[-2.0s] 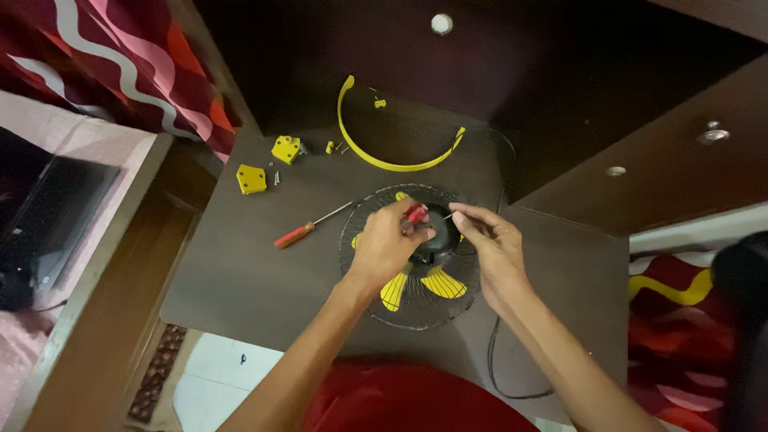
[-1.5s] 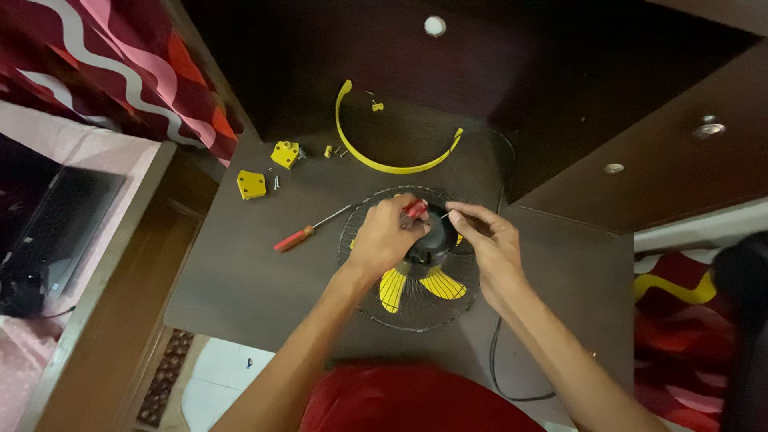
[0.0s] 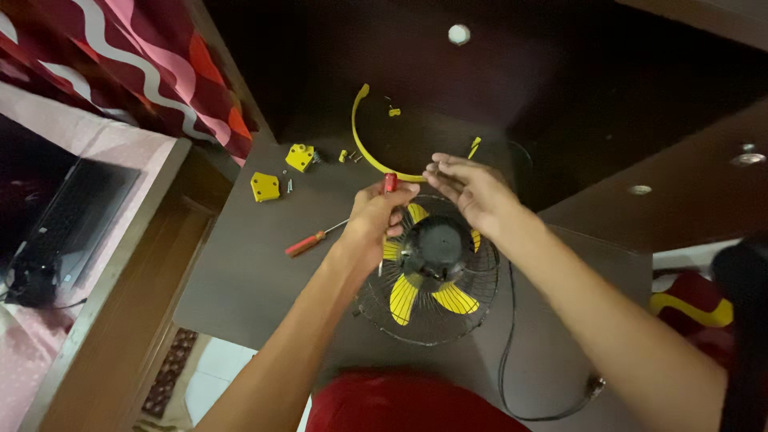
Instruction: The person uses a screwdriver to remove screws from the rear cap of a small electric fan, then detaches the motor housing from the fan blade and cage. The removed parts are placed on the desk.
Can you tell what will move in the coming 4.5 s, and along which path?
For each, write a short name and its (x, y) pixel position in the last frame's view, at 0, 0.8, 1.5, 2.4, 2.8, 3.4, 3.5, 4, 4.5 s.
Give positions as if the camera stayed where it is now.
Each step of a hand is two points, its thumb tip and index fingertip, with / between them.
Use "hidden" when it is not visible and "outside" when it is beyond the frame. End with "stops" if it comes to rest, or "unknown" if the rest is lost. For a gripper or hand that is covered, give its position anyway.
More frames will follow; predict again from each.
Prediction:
red-handled screwdriver: (390, 187) (385, 191) (381, 201) (384, 214) (388, 230) (391, 261) (391, 260) (385, 257) (380, 253)
small metal screw with washer: hidden (434, 134) (435, 146) (421, 156) stops
black motor housing cap: (438, 245) (438, 245) (438, 245) (438, 245) (438, 245) (441, 247) (442, 246) (445, 243) (514, 213)
left hand: (414, 190)/(410, 190) (400, 196)/(399, 201) (396, 205)/(398, 210) (409, 222)/(402, 226) (408, 232)/(410, 231) (405, 271)/(409, 249) (404, 271)/(406, 248) (400, 268)/(406, 246) (395, 263)/(396, 237)
right hand: (445, 166)/(436, 158) (458, 119)/(431, 128) (449, 119)/(431, 138) (490, 149)/(482, 153) (503, 252)/(512, 213) (421, 295)/(464, 220) (421, 292)/(463, 220) (423, 280)/(465, 209) (526, 227)/(556, 200)

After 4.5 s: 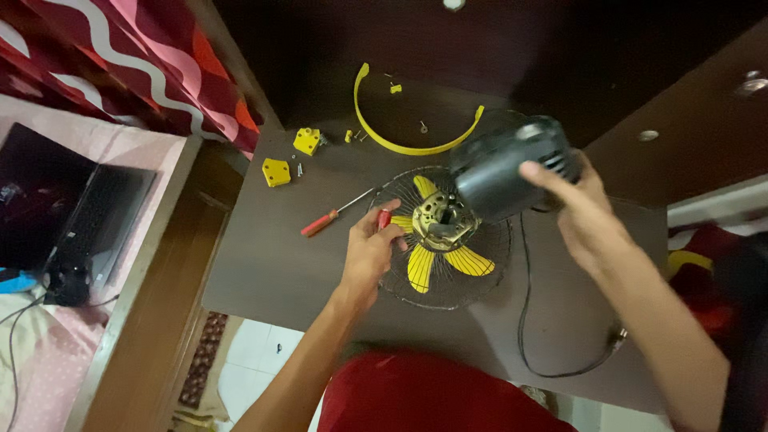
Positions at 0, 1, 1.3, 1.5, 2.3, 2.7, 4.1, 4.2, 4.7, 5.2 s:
red-handled screwdriver: (384, 221) (415, 230) (412, 230) (408, 230) (347, 218) (350, 249) (368, 212) (370, 211) (380, 205) (383, 205)
black motor housing cap: (514, 168) (548, 214) (541, 211) (495, 164) stops
left hand: (399, 228)/(399, 205) (432, 242)/(434, 225) (430, 241)/(432, 223) (427, 239)/(428, 220) (362, 222)/(349, 221) (357, 248)/(354, 256) (391, 215)/(381, 208) (393, 213)/(384, 203) (402, 213)/(393, 204) (404, 215)/(392, 205)
right hand: (525, 177)/(557, 151) (582, 202)/(576, 220) (575, 221)/(592, 233) (527, 236)/(542, 220) (411, 230)/(464, 203) (421, 240)/(462, 202) (423, 258)/(438, 208) stops

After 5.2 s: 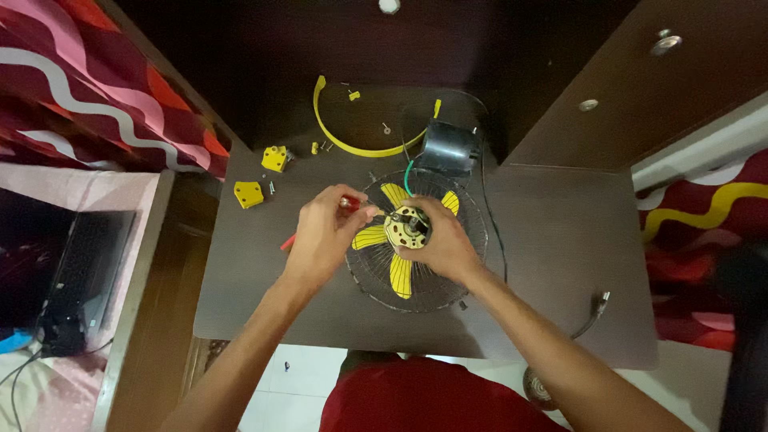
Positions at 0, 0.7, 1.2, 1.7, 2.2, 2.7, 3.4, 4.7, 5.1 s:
left hand: (373, 210)/(361, 203) (381, 208)/(390, 205) (379, 204)/(396, 205) (386, 207)/(385, 207) (387, 204)/(389, 198) (391, 211)/(412, 171) (392, 198)/(386, 193) (397, 187)/(381, 186) (393, 188)/(381, 185)

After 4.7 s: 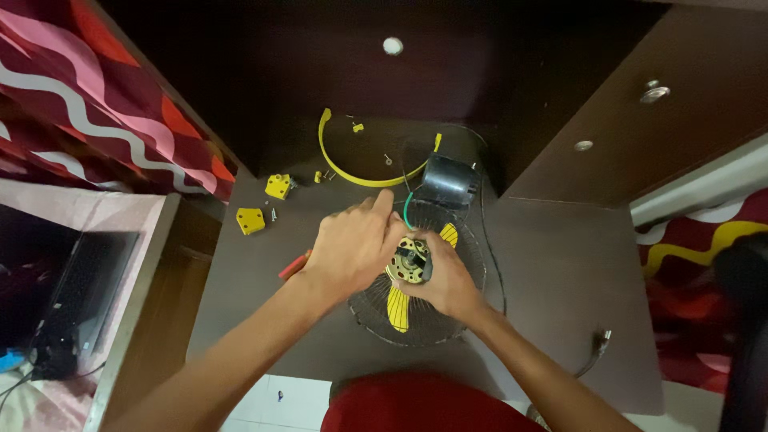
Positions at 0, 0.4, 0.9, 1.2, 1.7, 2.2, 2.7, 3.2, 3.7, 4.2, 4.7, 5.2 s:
left hand: (396, 219)/(381, 218) (392, 220)/(380, 216) (394, 216)/(382, 216) (390, 212)/(379, 216) (388, 211)/(376, 213) (392, 215)/(375, 218) (398, 223)/(379, 227) (396, 237)/(384, 224) (391, 232)/(378, 222) (397, 227)/(379, 224) (388, 224)/(374, 213) (386, 224)/(372, 222)

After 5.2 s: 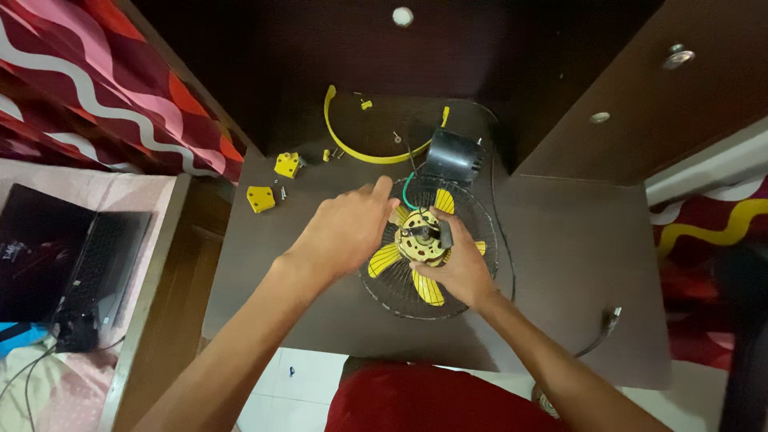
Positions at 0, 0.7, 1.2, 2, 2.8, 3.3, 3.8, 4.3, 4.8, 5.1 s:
left hand: (394, 203)/(378, 201) (399, 199)/(377, 206) (393, 213)/(388, 200) (402, 205)/(390, 199) (397, 213)/(388, 206) (408, 205)/(390, 203) (401, 209)/(393, 209) (394, 202)/(392, 194) (412, 198)/(411, 195) (416, 195)/(413, 193)

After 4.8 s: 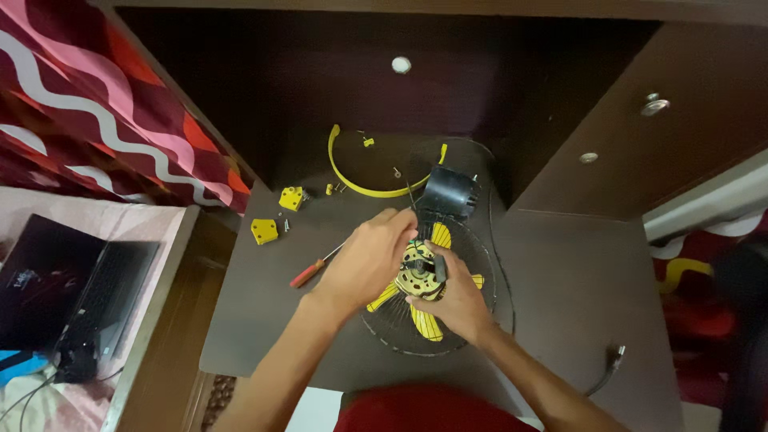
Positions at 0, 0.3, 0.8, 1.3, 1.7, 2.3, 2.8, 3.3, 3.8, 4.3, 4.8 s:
left hand: (411, 231)/(410, 228) (415, 228)/(412, 226) (403, 229)/(402, 226) (402, 231)/(410, 206) (410, 230)/(414, 225) (411, 233)/(408, 232) (423, 242)/(411, 238) (423, 241)/(401, 242) (398, 247)/(404, 221) (403, 239)/(397, 237) (407, 241)/(393, 242)

